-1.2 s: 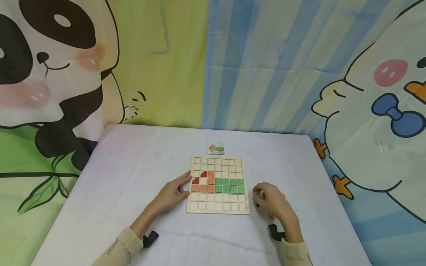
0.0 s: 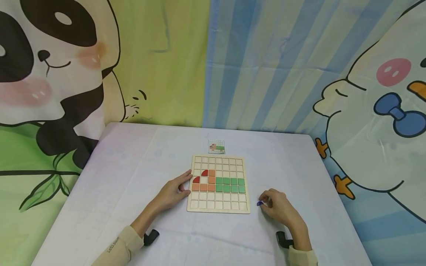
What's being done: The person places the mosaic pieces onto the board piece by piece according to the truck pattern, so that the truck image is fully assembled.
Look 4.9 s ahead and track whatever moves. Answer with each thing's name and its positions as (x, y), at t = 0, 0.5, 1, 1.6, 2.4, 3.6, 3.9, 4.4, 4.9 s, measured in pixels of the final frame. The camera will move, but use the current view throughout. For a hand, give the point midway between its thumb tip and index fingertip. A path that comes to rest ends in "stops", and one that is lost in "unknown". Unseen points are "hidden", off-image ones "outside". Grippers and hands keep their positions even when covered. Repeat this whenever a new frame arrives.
blue semicircle mosaic piece: (260, 203) (259, 203) (258, 197) (239, 189) (211, 181) (204, 181) stops
right hand: (259, 206) (259, 206) (257, 201) (237, 192) (210, 185) (203, 183) (203, 182) (205, 183) (231, 187)

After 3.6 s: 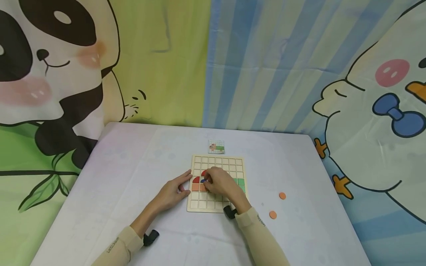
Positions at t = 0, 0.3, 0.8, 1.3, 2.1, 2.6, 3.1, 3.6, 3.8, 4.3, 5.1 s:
orange round mosaic piece: (282, 196) (282, 196) (282, 196) (282, 196) (282, 195) (282, 195) (282, 196) (281, 195) (279, 194) (261, 192) (237, 198)
right hand: (202, 183) (202, 182) (204, 183) (230, 187) (278, 193) (281, 197) (282, 199) (281, 199) (279, 198) (260, 194) (235, 201)

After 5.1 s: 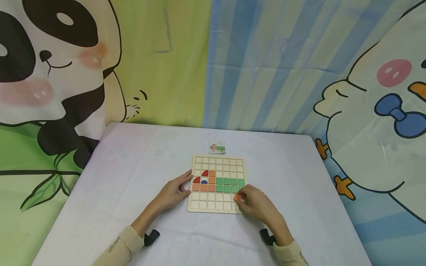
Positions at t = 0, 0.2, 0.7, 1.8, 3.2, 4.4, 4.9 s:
orange round mosaic piece: (273, 215) (273, 215) (273, 215) (273, 215) (268, 211) (223, 198) (209, 194)
right hand: (236, 201) (234, 200) (233, 200) (270, 211) (266, 213) (220, 202) (207, 198)

